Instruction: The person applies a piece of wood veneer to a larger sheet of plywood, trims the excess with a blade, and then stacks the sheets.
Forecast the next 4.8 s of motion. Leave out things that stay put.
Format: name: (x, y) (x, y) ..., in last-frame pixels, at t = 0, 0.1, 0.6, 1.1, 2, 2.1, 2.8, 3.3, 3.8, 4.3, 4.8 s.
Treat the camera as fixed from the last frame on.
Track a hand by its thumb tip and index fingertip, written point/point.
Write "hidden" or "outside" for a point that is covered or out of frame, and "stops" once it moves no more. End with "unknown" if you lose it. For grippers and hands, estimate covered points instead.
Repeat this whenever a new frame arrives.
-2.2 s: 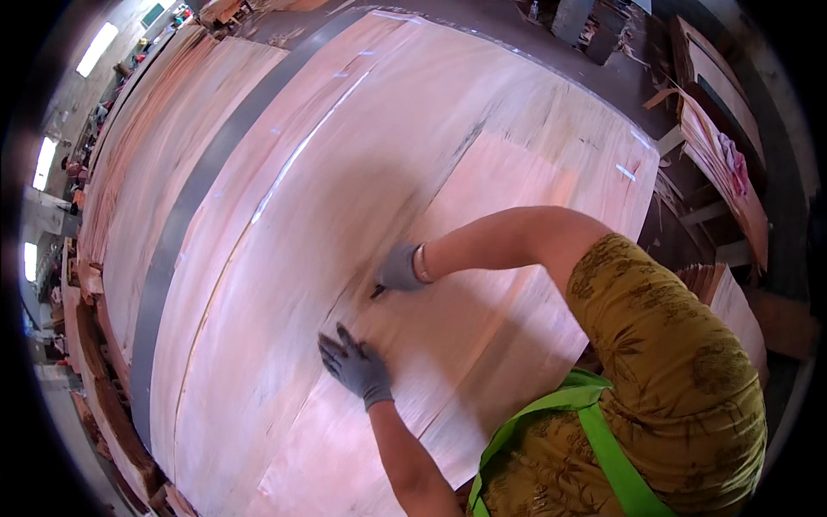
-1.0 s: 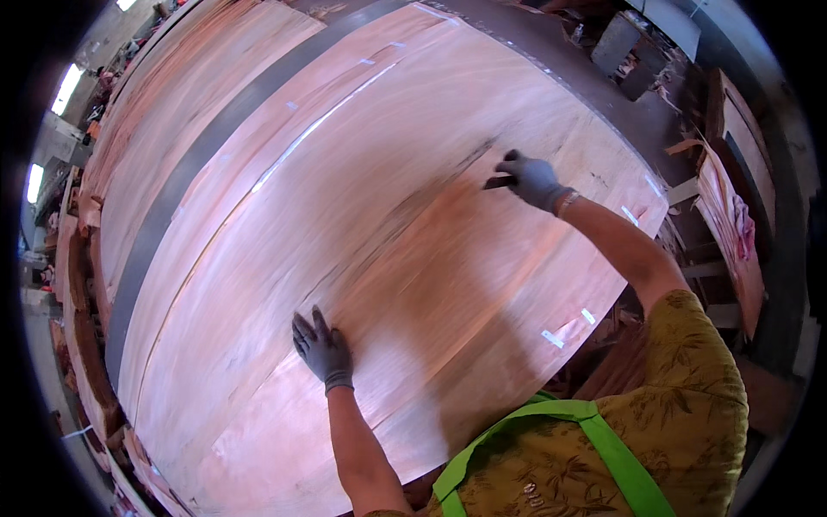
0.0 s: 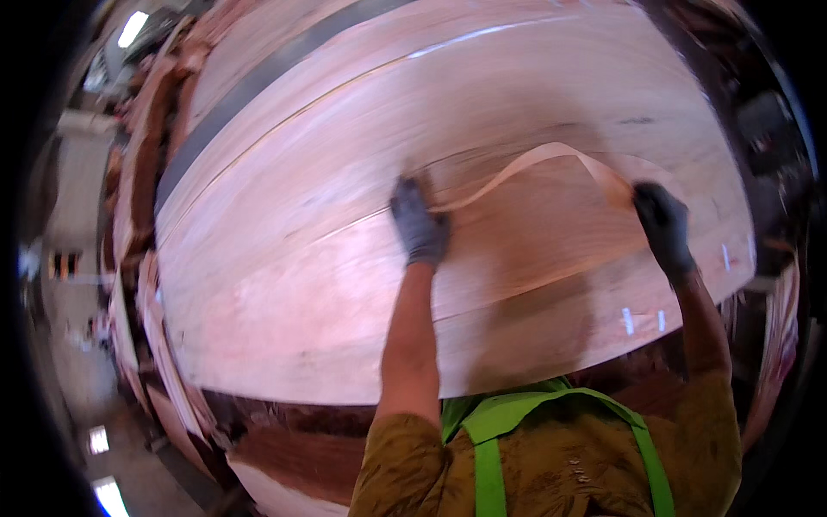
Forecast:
small dark utility knife: (561, 229) (547, 250) (458, 366) (347, 345) (269, 306) (271, 305) (268, 307) (250, 305) (215, 316) (225, 329) (234, 340)
long thin veneer strip: (540, 153) (518, 192) (310, 313) (303, 447) hidden hidden hidden hidden hidden hidden hidden
short veneer offcut: hidden hidden hidden hidden (210, 305) (215, 301) (188, 347) hidden hidden hidden hidden
left hand: (444, 204)/(414, 176) (448, 198)/(424, 172) (238, 322)/(233, 310) (356, 467)/(358, 469) (214, 306)/(206, 301) (217, 304)/(208, 295) (199, 364)/(198, 364) (220, 372)/(214, 366) (221, 323)/(213, 315) (218, 324)/(208, 313) (231, 344)/(222, 330)
right hand: (636, 201)/(638, 193) (625, 254)/(623, 248) (466, 375)/(459, 366) (351, 360)/(351, 347) (275, 308)/(272, 303) (276, 308)/(273, 304) (276, 310)/(273, 304) (256, 312)/(255, 308) (218, 324)/(224, 320) (231, 337)/(234, 332) (242, 347)/(247, 343)

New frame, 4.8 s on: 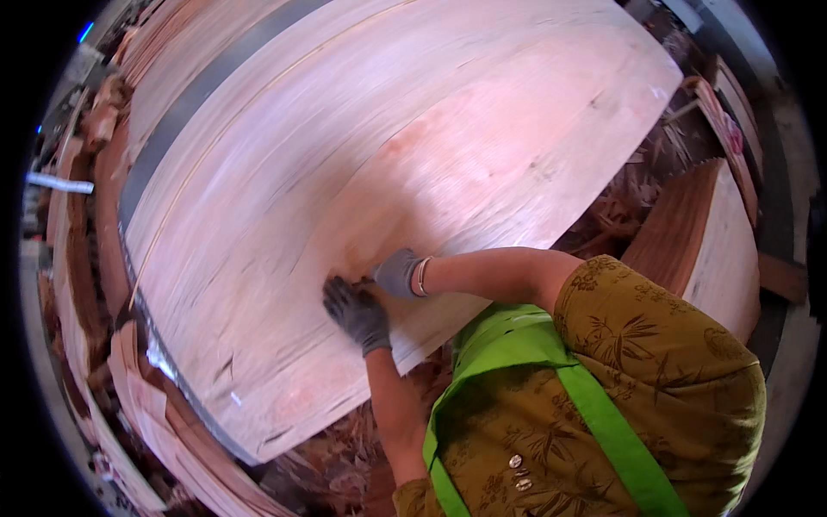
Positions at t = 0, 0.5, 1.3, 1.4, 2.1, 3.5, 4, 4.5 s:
small dark utility knife: (364, 280) (504, 183) (548, 137) (568, 116) (584, 106) (623, 51) (624, 41) (640, 60)
left hand: (364, 287)/(342, 271) (364, 290)/(349, 268) (470, 198)/(455, 177) (468, 200)/(453, 179) (574, 111)/(564, 89) (614, 79)/(604, 59) stops
right hand: (391, 276)/(391, 271) (515, 183)/(500, 182) (556, 134)/(546, 134) (573, 113)/(567, 111) (596, 105)/(592, 105) (628, 49)/(626, 48) (632, 40)/(629, 39) (646, 63)/(638, 53)

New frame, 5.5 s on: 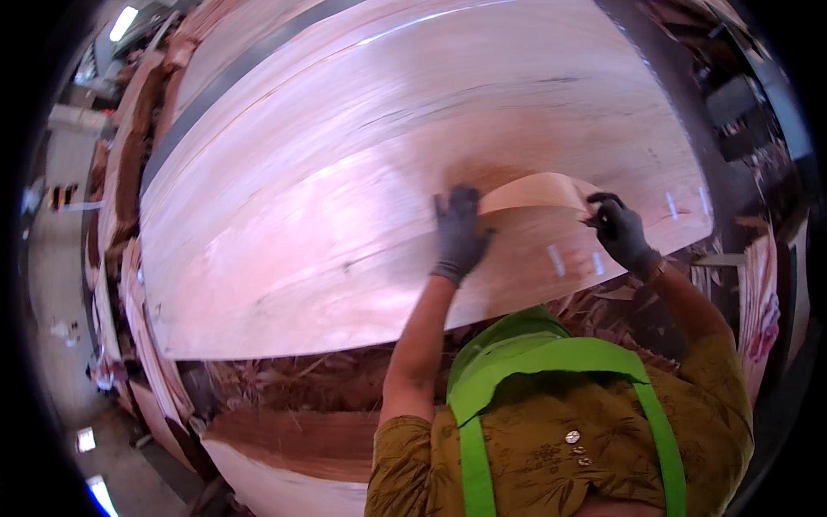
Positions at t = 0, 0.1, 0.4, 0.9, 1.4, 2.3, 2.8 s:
small dark utility knife: (592, 222) (586, 241) (451, 334) (312, 369) (250, 317) (198, 378) (193, 361)
long curling veneer strip: (498, 199) (438, 235) (408, 322) (292, 430) (248, 465) (214, 358) (233, 417)
left hand: (487, 228)/(469, 192) (509, 250)/(489, 208) (426, 339)/(413, 309) (253, 450)/(255, 447) (208, 477)/(208, 467) (193, 379)/(201, 370) (218, 423)/(214, 426)
right hand: (597, 222)/(597, 213) (588, 243)/(590, 240) (449, 350)/(448, 346) (317, 374)/(308, 365) (247, 333)/(261, 329) (201, 386)/(201, 383) (195, 369)/(199, 365)

